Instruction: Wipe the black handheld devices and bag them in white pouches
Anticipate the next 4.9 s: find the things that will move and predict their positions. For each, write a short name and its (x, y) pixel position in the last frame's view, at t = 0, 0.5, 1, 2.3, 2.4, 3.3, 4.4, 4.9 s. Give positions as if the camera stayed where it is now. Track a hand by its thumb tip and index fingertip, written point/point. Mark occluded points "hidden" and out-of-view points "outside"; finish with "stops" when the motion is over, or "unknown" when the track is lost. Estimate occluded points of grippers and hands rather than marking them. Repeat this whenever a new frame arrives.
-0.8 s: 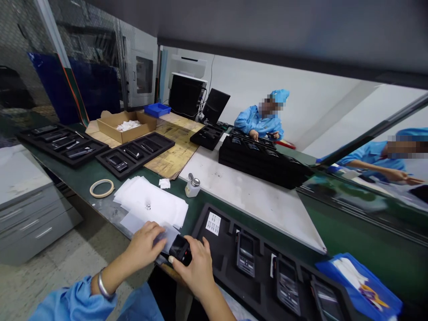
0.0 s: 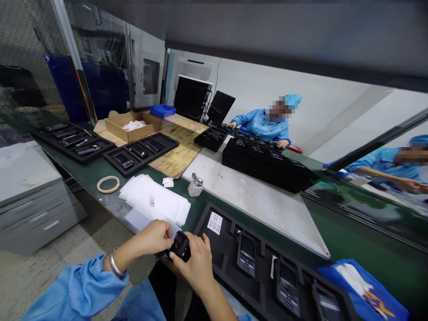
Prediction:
black handheld device: (179, 246) (180, 246) (179, 237) hidden hidden hidden hidden hidden
black handheld device: (247, 253) (247, 253) (247, 253) (247, 253) (247, 253) (266, 260) (206, 264) (192, 247)
white pouch: (146, 226) (149, 226) (148, 230) (180, 216) (204, 224) (219, 225) stops
white pouch: hidden hidden hidden hidden hidden hidden (152, 206) (150, 221)
left hand: (168, 239)/(170, 240) (170, 240)/(173, 242) (172, 252)/(179, 222) (196, 214)/(183, 199) (221, 212)/(208, 194) (262, 275)/(267, 233) (169, 222)/(170, 227) (171, 232)/(173, 236)
right hand: (176, 250)/(182, 235) (174, 251)/(182, 232) (172, 250)/(177, 225) (226, 252)/(219, 253) (254, 288)/(246, 289) outside (214, 279)/(219, 257) (192, 255)/(204, 242)

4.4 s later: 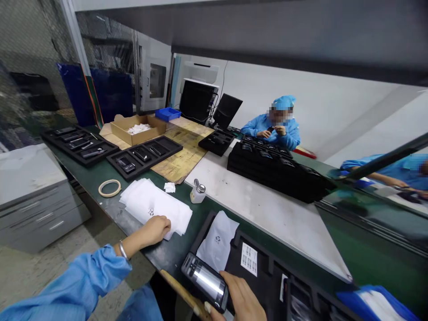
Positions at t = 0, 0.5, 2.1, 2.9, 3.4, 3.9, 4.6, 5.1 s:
black handheld device: (205, 279) (191, 259) (175, 255) (175, 242) (185, 259) hidden hidden hidden
white pouch: (151, 212) (148, 228) (149, 227) (170, 239) (182, 262) (244, 275) (250, 263) (253, 261)
left hand: (168, 230)/(169, 235) (170, 241)/(172, 245) (166, 242)/(165, 249) (179, 257)/(179, 226) (196, 275)/(195, 240) unknown
right hand: (214, 298)/(220, 272) (191, 268)/(204, 255) (173, 263)/(180, 242) (176, 259)/(186, 229) (201, 268)/(197, 273) (282, 282)/(271, 286) outside outside

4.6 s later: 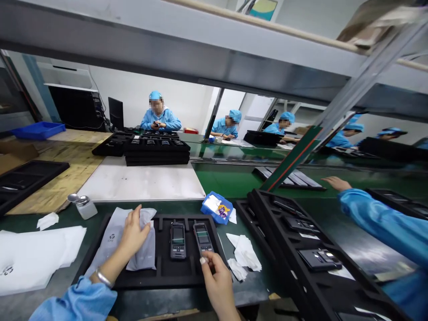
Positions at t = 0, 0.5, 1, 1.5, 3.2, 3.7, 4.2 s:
black handheld device: (178, 240) (179, 235) (148, 249) (91, 282) hidden hidden (100, 299)
white pouch: hidden hidden hidden hidden hidden (12, 261) (4, 286)
left hand: (146, 224)/(140, 208) (188, 251)/(176, 218) (141, 244)/(155, 239) (66, 279)/(101, 277) (29, 275)/(34, 250) (47, 266)/(50, 263) (40, 284)/(41, 291)
right hand: (203, 259)/(201, 254) (202, 255)/(195, 247) (201, 259)/(198, 254) (131, 258)/(128, 260) unknown

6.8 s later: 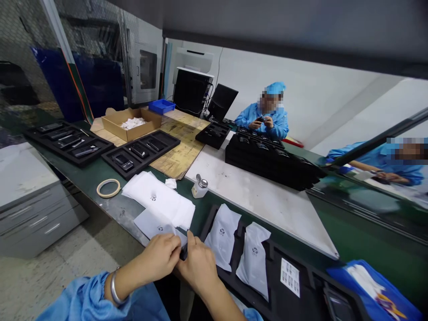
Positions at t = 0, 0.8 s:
black handheld device: (183, 250) (186, 240)
white pouch: (159, 229) (181, 243)
left hand: (177, 247)/(178, 253) (191, 251)/(189, 229)
right hand: (181, 251)/(187, 233) (205, 244)/(199, 232)

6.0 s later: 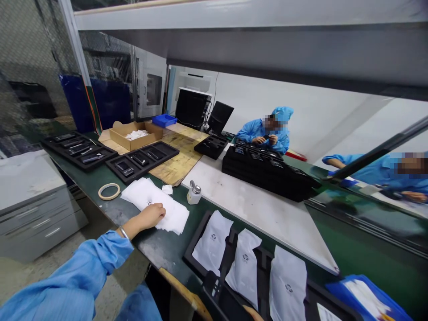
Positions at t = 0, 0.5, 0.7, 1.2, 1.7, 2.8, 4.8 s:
black handheld device: hidden hidden hidden (203, 284) (190, 257) (172, 255) hidden
white pouch: (150, 204) (150, 204) (150, 206) (150, 218) (150, 220) (151, 227) hidden
left hand: (162, 216)/(162, 217) (161, 224)/(163, 225) (162, 224)/(162, 228) (163, 237)/(165, 240) (165, 232)/(165, 237) (161, 222)/(169, 222) unknown

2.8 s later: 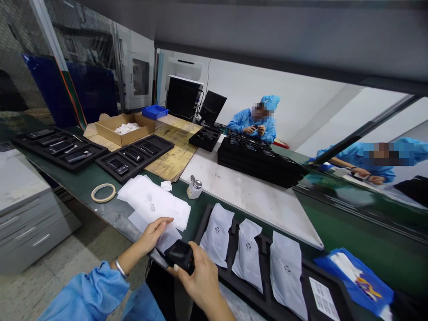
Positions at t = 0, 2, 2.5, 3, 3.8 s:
black handheld device: (179, 254) hidden (206, 218) hidden hidden
white pouch: (154, 228) hidden (211, 235) (276, 282) (393, 316)

